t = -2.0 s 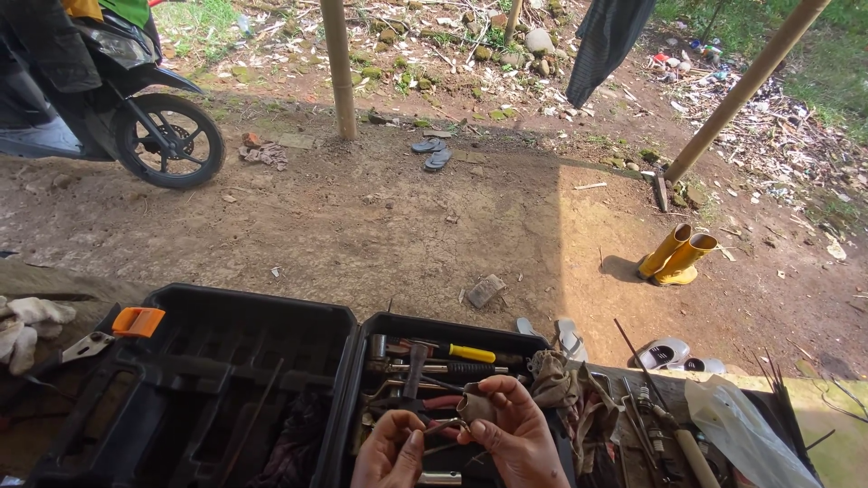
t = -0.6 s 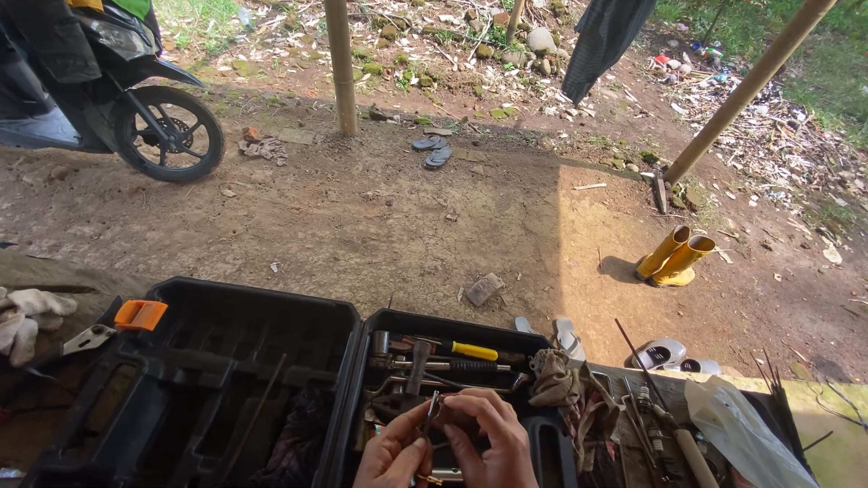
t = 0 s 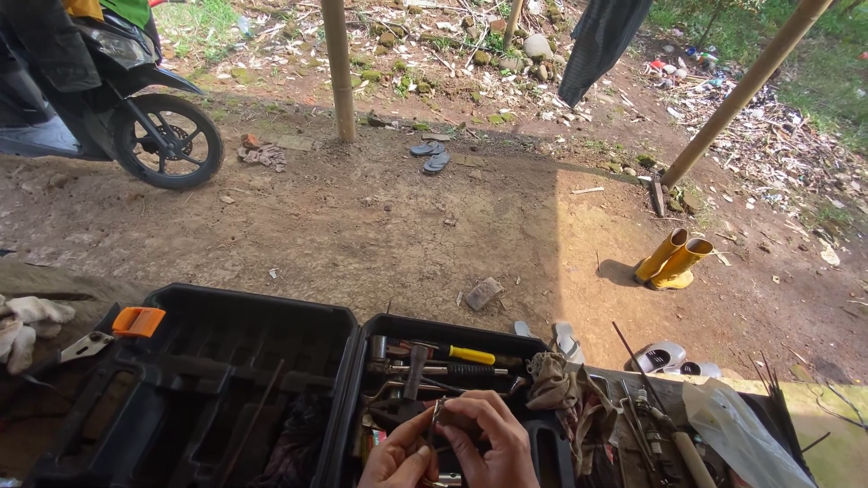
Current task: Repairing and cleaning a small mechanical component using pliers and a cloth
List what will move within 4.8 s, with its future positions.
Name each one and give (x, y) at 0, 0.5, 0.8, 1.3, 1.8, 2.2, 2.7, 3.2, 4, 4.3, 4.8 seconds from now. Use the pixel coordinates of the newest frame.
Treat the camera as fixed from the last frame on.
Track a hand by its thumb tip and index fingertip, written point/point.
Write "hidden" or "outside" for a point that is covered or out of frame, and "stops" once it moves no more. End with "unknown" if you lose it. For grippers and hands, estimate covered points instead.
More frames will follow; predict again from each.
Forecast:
folded piece of brown sandpaper: (452, 418) (447, 431) (462, 414) (452, 425) (457, 411) (472, 407) (471, 408) (448, 420) (441, 432) (470, 406) (452, 424)
left hand: (431, 449)/(439, 405) (430, 444)/(428, 400) (432, 449)/(436, 409) (432, 446)/(435, 403) (433, 450)/(437, 402) (439, 446)/(442, 411) (440, 448)/(453, 436) (428, 440)/(441, 413) stops
right hand: (445, 424)/(445, 410) (438, 435)/(438, 421) (453, 423)/(455, 409) (445, 432)/(445, 414) (457, 422)/(456, 401) (467, 421)/(477, 398) (466, 417)/(475, 402) (442, 430)/(442, 414) (437, 438)/(438, 426) (466, 412)/(469, 399) (446, 428)/(448, 415)

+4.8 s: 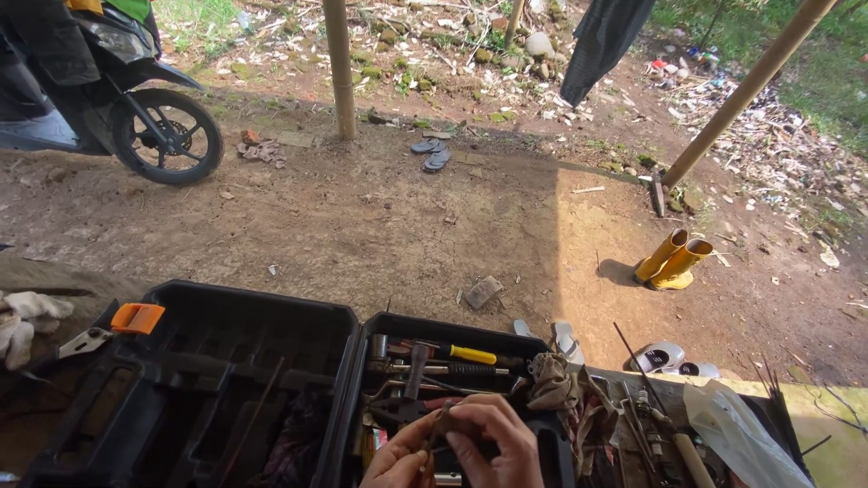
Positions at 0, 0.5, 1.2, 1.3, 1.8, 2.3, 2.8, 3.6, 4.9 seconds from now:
thin bent metal key tool: (433, 439) (426, 439) (432, 436) (432, 441) (443, 429) (437, 430) (444, 415) (445, 415) (434, 409)
folded piece of brown sandpaper: (454, 424) (443, 429) (470, 417) (454, 436) (475, 422) (467, 413) (478, 397) (486, 403) (463, 409)
left hand: (427, 448)/(447, 410) (426, 456)/(446, 407) (426, 451)/(448, 414) (430, 449)/(457, 413) (444, 433)/(448, 424) (442, 432)/(442, 427) (436, 433)/(442, 416) (434, 432)/(446, 429) (428, 412)/(428, 431)
right hand: (448, 429)/(450, 416) (437, 435)/(439, 422) (468, 422)/(468, 408) (447, 443)/(447, 427) (472, 427)/(472, 411) (461, 415)/(460, 400) (474, 400)/(473, 386) (489, 408)/(490, 381) (466, 416)/(468, 405)

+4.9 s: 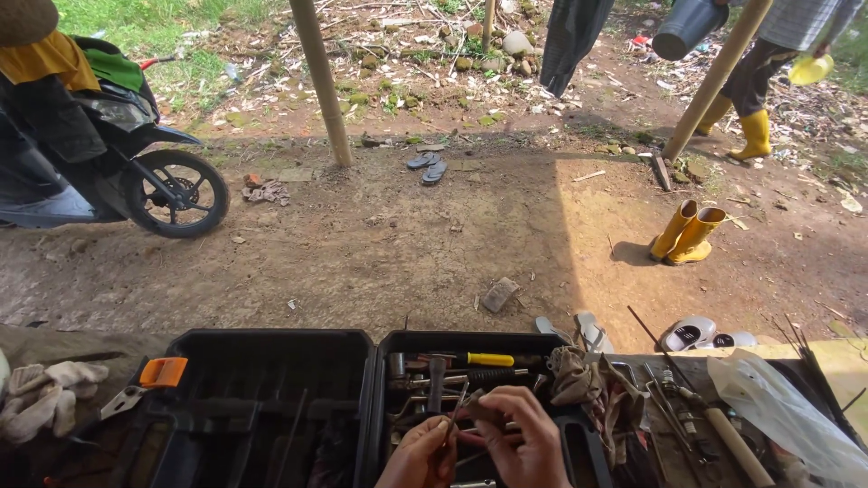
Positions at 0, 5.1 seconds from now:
right hand: (480, 417)/(480, 406) (491, 413)/(484, 388)

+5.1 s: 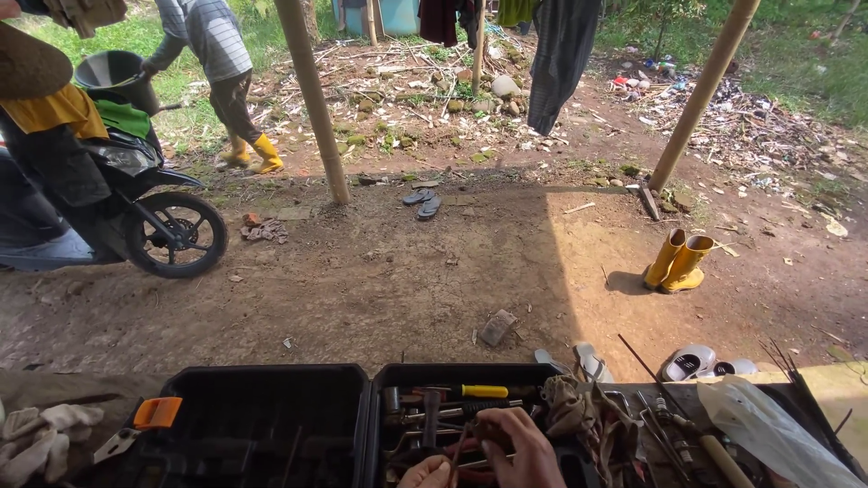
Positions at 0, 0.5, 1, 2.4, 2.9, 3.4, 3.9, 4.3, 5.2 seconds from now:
thin bent metal key tool: hidden hidden (455, 449) (454, 461) (457, 456) (459, 457) (465, 455) (435, 445) (468, 461)
folded piece of brown sandpaper: (486, 434) (486, 433) (472, 447) (467, 454) (480, 438) (495, 429) (504, 433) (483, 443) (489, 439)
right hand: (486, 444)/(478, 419) (481, 442)/(474, 422) (472, 453)/(464, 430) (468, 457)/(458, 434) (479, 446)/(471, 424) (489, 436)/(484, 414) (501, 438)/(500, 417) (479, 452)/(478, 432) (485, 446)/(483, 420)

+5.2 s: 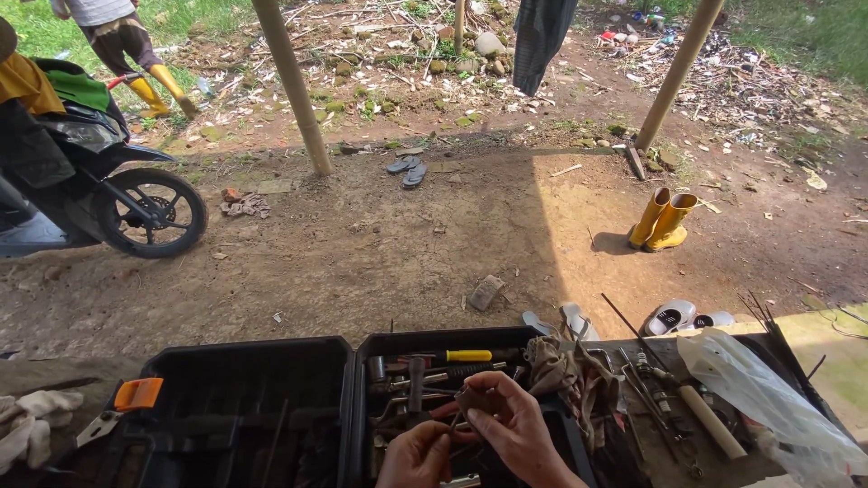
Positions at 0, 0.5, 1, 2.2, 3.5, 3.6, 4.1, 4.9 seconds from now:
thin bent metal key tool: (453, 424) (442, 426) (444, 424) hidden (437, 406) (433, 407) (447, 425) (420, 408)
folded piece of brown sandpaper: (473, 403) (447, 417) (455, 408) (442, 419) (470, 394) (480, 386) (551, 395) (556, 426)
left hand: (449, 430)/(460, 435) (443, 431)/(449, 425) (443, 434)/(452, 431) (444, 435)/(447, 428) (431, 424)/(445, 427) (431, 422)/(442, 431) (439, 431)/(445, 451) (429, 420)/(421, 423)
right hand: (469, 410)/(467, 385) (448, 423)/(440, 404) (456, 411)/(449, 394) (446, 424)/(437, 403) (468, 397)/(464, 382) (480, 395)/(477, 372) (555, 410)/(549, 380) (561, 443)/(548, 400)

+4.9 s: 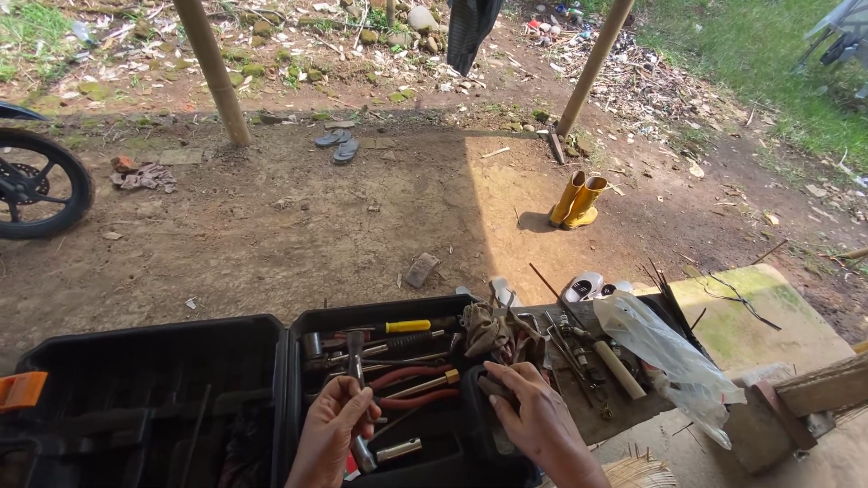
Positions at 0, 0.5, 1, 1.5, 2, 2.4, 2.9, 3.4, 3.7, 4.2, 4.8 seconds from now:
dirty beige rag: (491, 329) (491, 329) (491, 329) (477, 331) (504, 306) (448, 284) (416, 345) (414, 342) (420, 342) (413, 344) (419, 339)
left hand: (370, 391)/(363, 395) (383, 402)/(390, 391) (379, 399)/(390, 398) (380, 406)/(390, 389) (376, 401)/(391, 400) (373, 399)/(386, 395) (366, 392)/(374, 382) (368, 400)/(375, 385) (375, 397)/(380, 393) stops
right hand: (497, 400)/(486, 362) (497, 398)/(480, 362) (522, 355)/(521, 328) (479, 331)/(479, 315) (529, 252)/(528, 252) (494, 237)/(493, 234) (355, 383)/(355, 370) (362, 378)/(366, 374) (368, 370)/(365, 358) (386, 357)/(381, 351) (379, 365)/(378, 360)

